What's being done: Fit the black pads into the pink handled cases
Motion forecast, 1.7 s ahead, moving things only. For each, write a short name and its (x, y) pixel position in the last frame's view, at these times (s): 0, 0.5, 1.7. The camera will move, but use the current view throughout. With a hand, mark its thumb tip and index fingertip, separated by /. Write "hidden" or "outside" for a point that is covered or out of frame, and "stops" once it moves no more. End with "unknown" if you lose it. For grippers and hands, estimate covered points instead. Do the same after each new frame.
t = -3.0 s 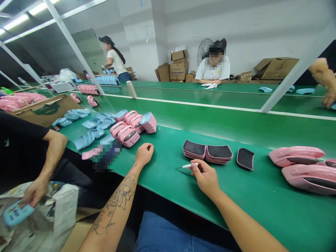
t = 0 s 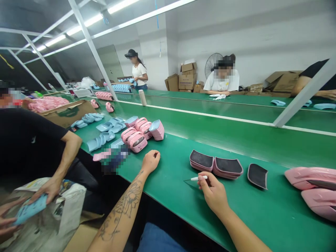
white-handled pointed tool: (197, 178) (199, 181) (202, 185)
right hand: (199, 176)/(198, 177) (200, 178)/(198, 177) (197, 182)/(192, 180)

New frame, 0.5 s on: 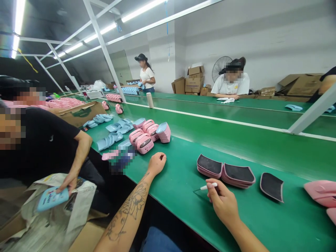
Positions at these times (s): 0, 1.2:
right hand: (208, 183)/(206, 182) (204, 188)/(199, 185)

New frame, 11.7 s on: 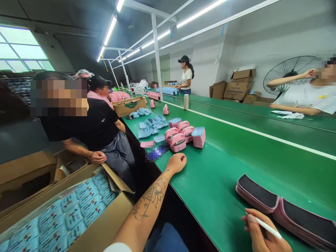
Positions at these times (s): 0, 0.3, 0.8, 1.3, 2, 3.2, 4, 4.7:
white-handled pointed tool: (264, 225) (252, 229) (246, 220) (248, 219) (245, 222) (244, 221) (242, 224) (243, 224)
right hand: (247, 217)/(243, 211) (239, 217)/(234, 210) (238, 217)/(236, 212) (241, 212)/(234, 208) (238, 214)/(231, 212) (239, 216)/(232, 213) (236, 217)/(228, 213) (236, 216)/(229, 214)

